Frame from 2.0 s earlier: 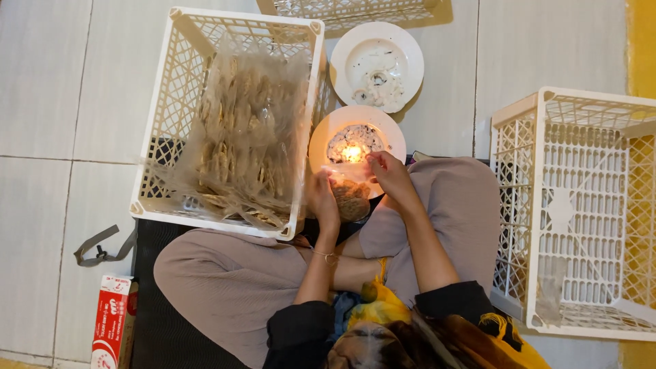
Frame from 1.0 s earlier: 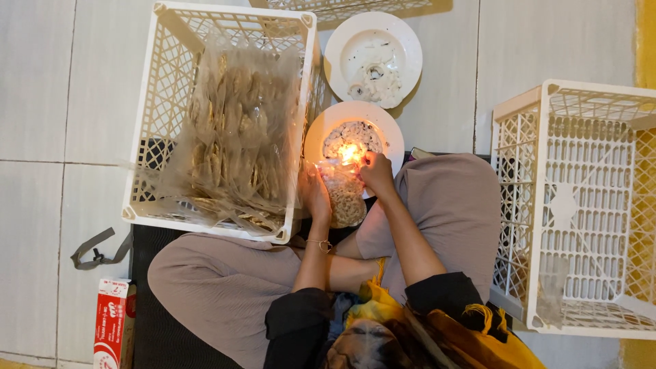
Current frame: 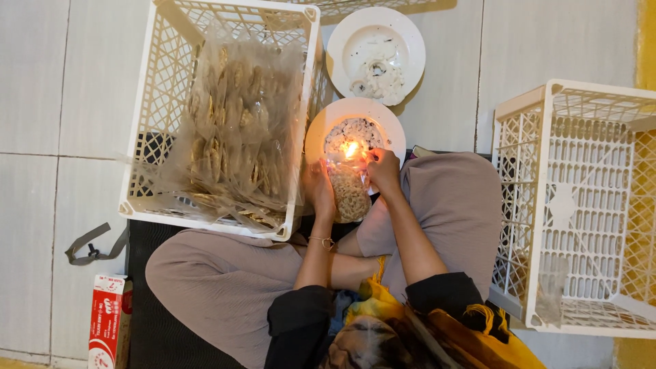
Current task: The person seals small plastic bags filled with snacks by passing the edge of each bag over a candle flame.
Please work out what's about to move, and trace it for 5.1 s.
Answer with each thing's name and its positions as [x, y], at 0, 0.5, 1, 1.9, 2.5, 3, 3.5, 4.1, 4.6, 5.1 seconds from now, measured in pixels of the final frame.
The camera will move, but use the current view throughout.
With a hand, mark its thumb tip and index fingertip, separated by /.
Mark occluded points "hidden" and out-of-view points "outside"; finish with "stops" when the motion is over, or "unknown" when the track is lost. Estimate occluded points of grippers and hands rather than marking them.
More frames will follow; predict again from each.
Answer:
small clear plastic bag of snacks: [348, 191] [350, 191] [353, 196] [357, 198] [354, 200] [355, 200] stops
left hand: [323, 162]/[323, 159] [325, 160]/[328, 164] [326, 168]/[334, 170] [333, 170]/[340, 172] [329, 172]/[332, 173] [328, 169]/[330, 171] [330, 167]/[332, 173] [337, 166]/[339, 167] stops
right hand: [366, 153]/[363, 156] [368, 153]/[364, 158] [372, 161]/[367, 164] [365, 168]/[366, 164] [374, 166]/[375, 165] [373, 165]/[376, 170] [379, 161]/[378, 162] [381, 160]/[383, 162] stops

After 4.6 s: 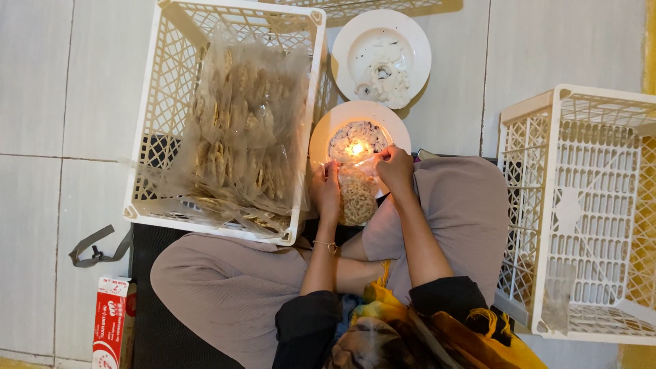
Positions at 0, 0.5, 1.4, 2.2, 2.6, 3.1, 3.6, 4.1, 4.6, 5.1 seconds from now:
left hand: [332, 163]/[336, 163] [332, 161]/[339, 165] [339, 167]/[343, 167] [344, 167]/[348, 169] [342, 168]/[345, 169] [332, 166]/[334, 169] [328, 161]/[330, 165] [331, 159]/[332, 162] stops
right hand: [378, 156]/[380, 157] [380, 156]/[381, 156] [371, 168]/[371, 161] [368, 170]/[368, 144] [369, 168]/[363, 142] [375, 168]/[372, 157] [374, 160]/[370, 152] [376, 157]/[374, 147] stops

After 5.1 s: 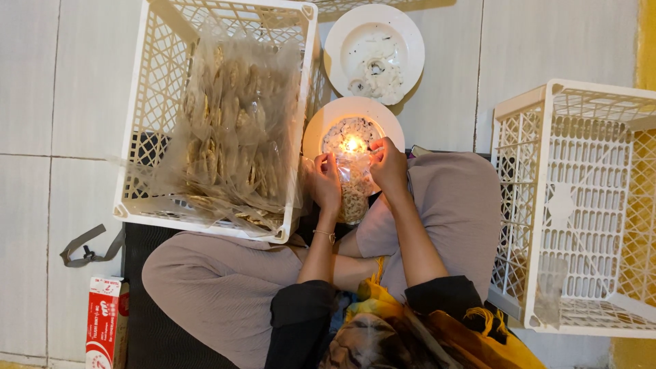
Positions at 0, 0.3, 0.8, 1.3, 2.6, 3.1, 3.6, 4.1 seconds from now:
small clear plastic bag of snacks: [354, 189] [355, 190] [357, 191] [355, 200] [336, 218] [327, 232] stops
left hand: [332, 155]/[330, 157] [334, 157]/[333, 157] [336, 161]/[336, 161] [337, 167]/[336, 167] [319, 206]/[318, 200] [307, 216]/[306, 215] stops
right hand: [370, 156]/[374, 148] [376, 154]/[373, 151] [361, 163]/[365, 161] [355, 172]/[361, 170] [325, 200]/[328, 198] [315, 219]/[318, 215] stops

